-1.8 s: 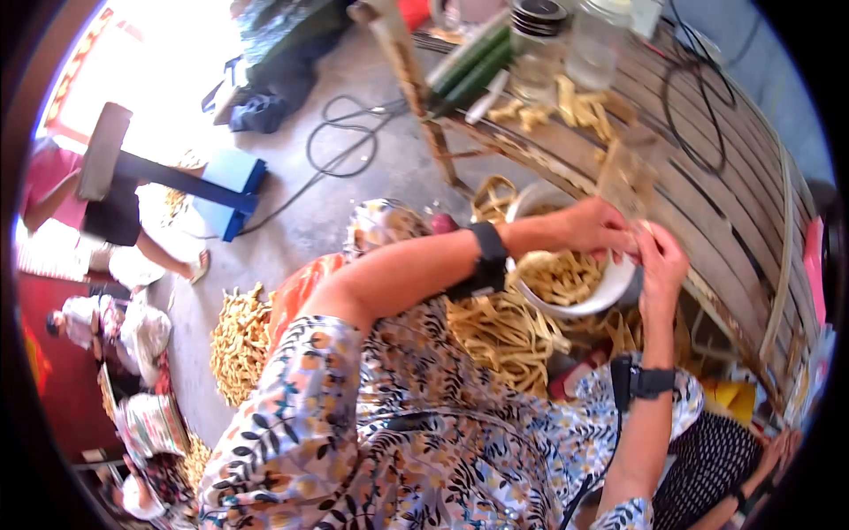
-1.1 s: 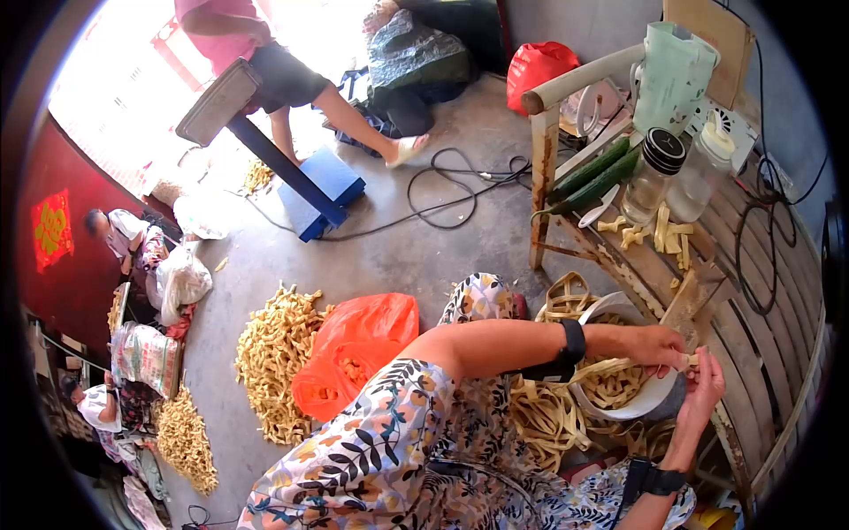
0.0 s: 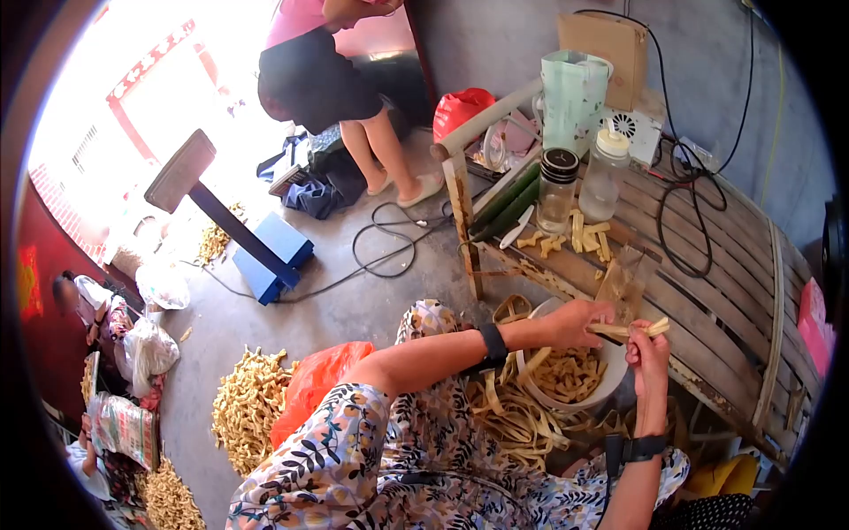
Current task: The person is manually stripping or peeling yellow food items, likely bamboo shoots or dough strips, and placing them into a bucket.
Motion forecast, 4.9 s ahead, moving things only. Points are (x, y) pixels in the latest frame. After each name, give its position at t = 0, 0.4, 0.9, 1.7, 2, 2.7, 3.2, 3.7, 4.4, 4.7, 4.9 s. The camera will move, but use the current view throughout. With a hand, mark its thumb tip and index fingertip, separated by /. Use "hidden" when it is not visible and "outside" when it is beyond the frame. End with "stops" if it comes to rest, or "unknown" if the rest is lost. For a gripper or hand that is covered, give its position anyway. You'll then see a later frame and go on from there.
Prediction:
yellow tofu skin strip: (617, 330) (623, 331) (627, 326) (623, 319) (630, 292) (635, 275) (610, 261) (614, 327) (593, 350) (595, 349) (601, 352)
left hand: (601, 340)/(606, 325) (605, 333)/(601, 347) (605, 335)/(609, 338) (605, 317)/(607, 321) (615, 285)/(613, 287) (623, 268)/(620, 269) (603, 263)/(604, 267) (609, 330)/(611, 329) (598, 332)/(594, 324) (607, 342)/(607, 358) (605, 359)/(605, 368)
right hand: (633, 330)/(634, 325) (636, 329)/(637, 324) (645, 314)/(645, 312) (641, 314)/(642, 310) (653, 296)/(649, 293) (657, 279)/(654, 279) (650, 296)/(646, 296) (627, 332)/(626, 326) (590, 361)/(586, 371) (602, 339)/(603, 326) (588, 350)/(591, 338)

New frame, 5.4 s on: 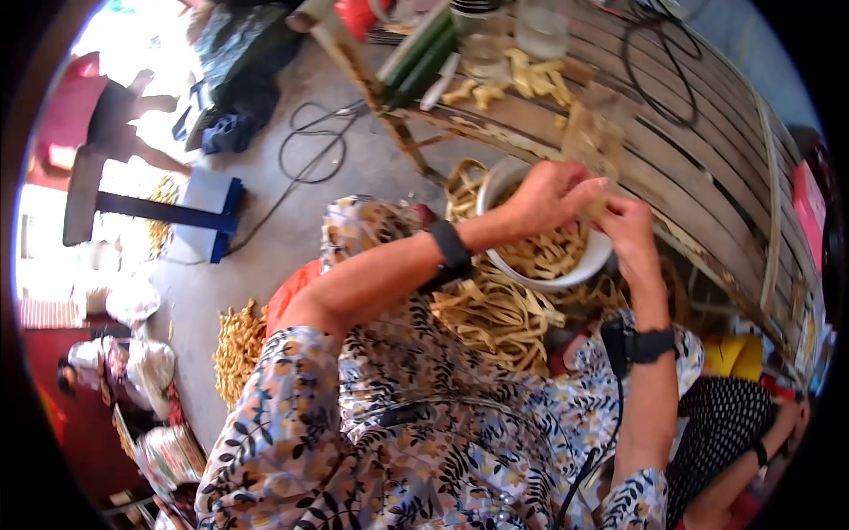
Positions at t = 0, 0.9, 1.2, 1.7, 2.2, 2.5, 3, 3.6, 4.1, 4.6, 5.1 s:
yellow tofu skin strip: (596, 207) (614, 192) (606, 195) (598, 197) (593, 200) (600, 194) (594, 189) (591, 197) (594, 200) (599, 192) (553, 177)
left hand: (601, 190)/(589, 196) (607, 188)/(608, 207) (596, 196)/(587, 219) (585, 193)/(576, 213) (577, 192)/(571, 214) (600, 202)/(595, 214) (576, 189)/(579, 191) (580, 208)/(572, 216) (565, 209)/(568, 215) (580, 224)/(578, 209) (543, 129)/(559, 121)
right hand: (586, 203)/(585, 212) (643, 181)/(636, 177) (637, 191)/(633, 192) (635, 191)/(627, 184) (624, 191)/(610, 189) (605, 190)/(595, 190) (620, 193)/(611, 188) (611, 189)/(613, 186) (611, 194)/(606, 186) (622, 184)/(618, 180) (556, 237)/(567, 175)

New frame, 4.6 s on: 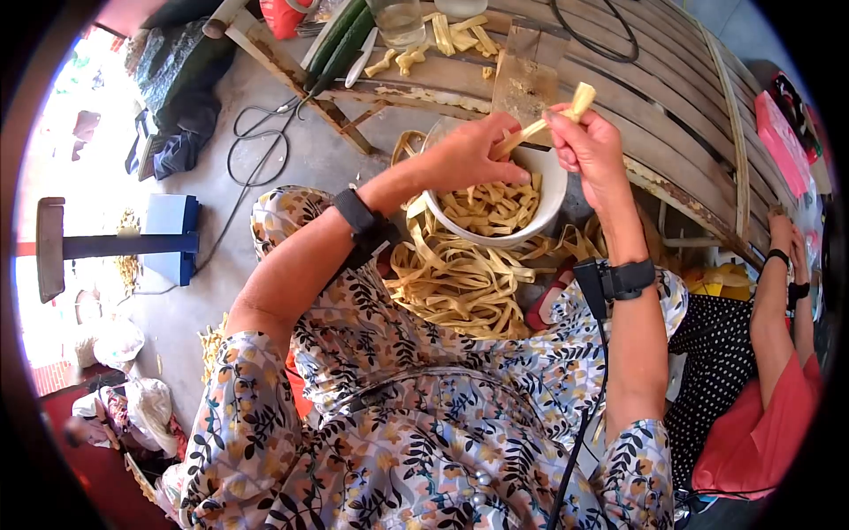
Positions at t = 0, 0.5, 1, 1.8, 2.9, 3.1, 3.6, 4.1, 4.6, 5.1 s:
yellow tofu skin strip: (531, 130) (473, 120) (499, 146) (502, 136) (500, 130) (504, 127) (504, 132) (498, 145) (496, 144) (511, 170)
left hand: (516, 166)/(514, 153) (456, 77)/(475, 66) (506, 168)/(519, 170) (492, 138)/(499, 126) (477, 101)/(454, 122) (478, 86)/(457, 115) (500, 120)/(508, 138) (503, 130)/(503, 140) (496, 128)/(494, 137) (516, 139)/(519, 165)
right hand: (552, 116)/(549, 113) (486, 179)/(485, 114) (503, 140)/(502, 138) (506, 149)/(506, 141) (519, 155)/(517, 150) (526, 150)/(521, 149) (520, 157)/(513, 156) (516, 169)/(501, 168) (520, 170)/(507, 168) (534, 131)/(525, 140)

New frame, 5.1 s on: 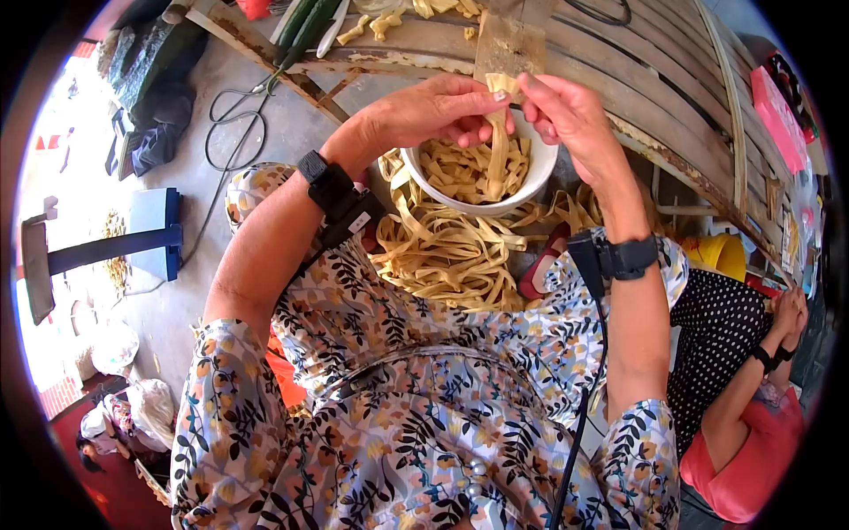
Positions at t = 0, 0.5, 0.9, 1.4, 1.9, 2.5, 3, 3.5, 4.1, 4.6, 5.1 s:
yellow tofu skin strip: (499, 132) (520, 142) (518, 133) (492, 75) (522, 14) (517, 5) (484, 19) (479, 46) (454, 81) hidden hidden
yellow tofu skin knot: hidden hidden hidden hidden hidden hidden (551, 51) (548, 79) (521, 116) hidden hidden
left hand: (503, 98)/(507, 127) (518, 93)/(530, 123) (514, 89)/(528, 122) (481, 58)/(487, 61) (492, 2)/(501, 8) outside/(500, 0) outside/(499, 15) (457, 11)/(500, 42) (439, 35)/(489, 79) (454, 115)/(454, 117) (479, 128)/(477, 134)
right hand: (523, 90)/(513, 100) (519, 74)/(515, 81) (513, 67)/(506, 72) (510, 93)/(496, 90) (564, 22)/(555, 16) (551, 11)/(549, 9) (570, 41)/(546, 36) (567, 80)/(541, 69) (532, 123)/(516, 105) (557, 145)/(556, 152) (494, 252)/(490, 239)

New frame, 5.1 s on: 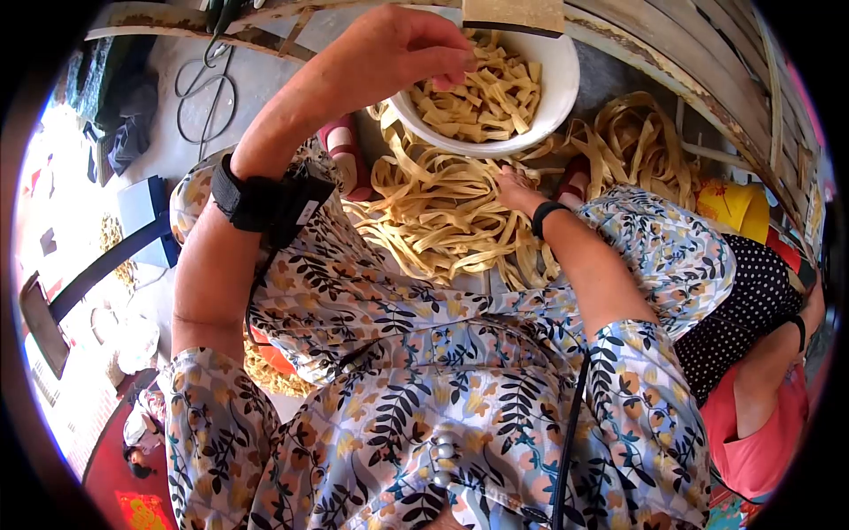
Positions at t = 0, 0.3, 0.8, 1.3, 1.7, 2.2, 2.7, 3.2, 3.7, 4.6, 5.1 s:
long yellow tofu skin strip: hidden (466, 184) (500, 32) (537, 74) (519, 194) (453, 87) (431, 24) (499, 82) (497, 65) (498, 28) (525, 33)
left hand: (468, 60)/(467, 67) (458, 58)/(450, 61) (431, 53)/(449, 70) (386, 34)/(395, 47) (503, 225)/(530, 205) (434, 58)/(466, 110) (442, 35)/(477, 61) (468, 99)/(465, 79) (508, 61)/(528, 112) (512, 30)/(489, 18) (504, 31)/(510, 68)
right hand: (504, 187)/(499, 173) (467, 190)/(468, 195) (600, 50)/outside (668, 227)/(639, 170) (476, 117)/(461, 113) (472, 160)/(442, 148) (573, 20)/(552, 7) (514, 81)/(519, 85) (494, 54)/(483, 32) (501, 40)/(503, 31) (599, 11)/(586, 1)

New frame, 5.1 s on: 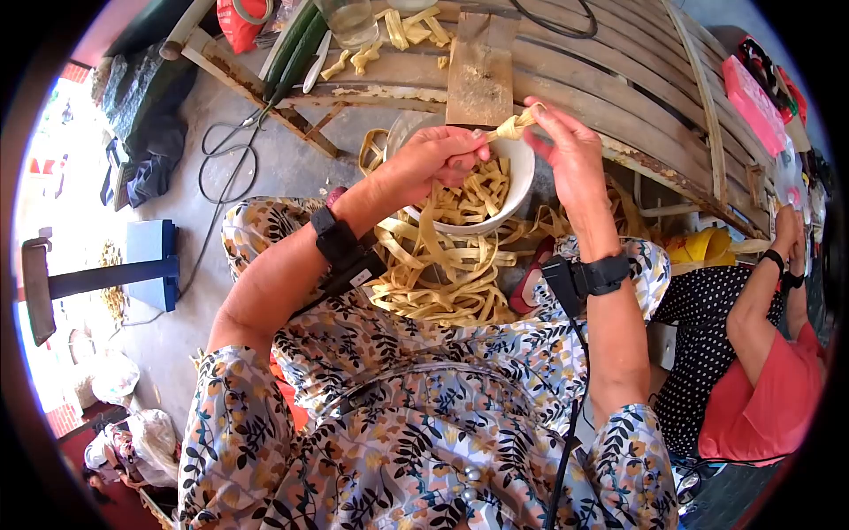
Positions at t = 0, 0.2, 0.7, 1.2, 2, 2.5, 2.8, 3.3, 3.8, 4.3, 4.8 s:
long yellow tofu skin strip: (491, 135) (489, 142) (483, 149) (482, 135) (474, 141) (478, 137) (472, 124) (480, 72) (478, 36) (456, 46) (492, 95)
left hand: (478, 135)/(481, 160) (476, 142)/(480, 164) (470, 147)/(469, 172) (486, 146)/(484, 156) (466, 152)/(470, 169) (454, 147)/(465, 157) (454, 134)/(462, 155) (451, 75)/(452, 85) (458, 38)/(456, 46) (442, 51)/(446, 56) (466, 114)/(477, 105)
right hand: (538, 113)/(531, 106) (498, 133)/(491, 130) (515, 125)/(507, 129) (503, 120)/(498, 118) (495, 125)/(497, 123) (509, 128)/(501, 120) (507, 118)/(496, 106) (523, 69)/(522, 78) (520, 34)/(517, 38) (523, 54)/(521, 58) (508, 75)/(505, 80)

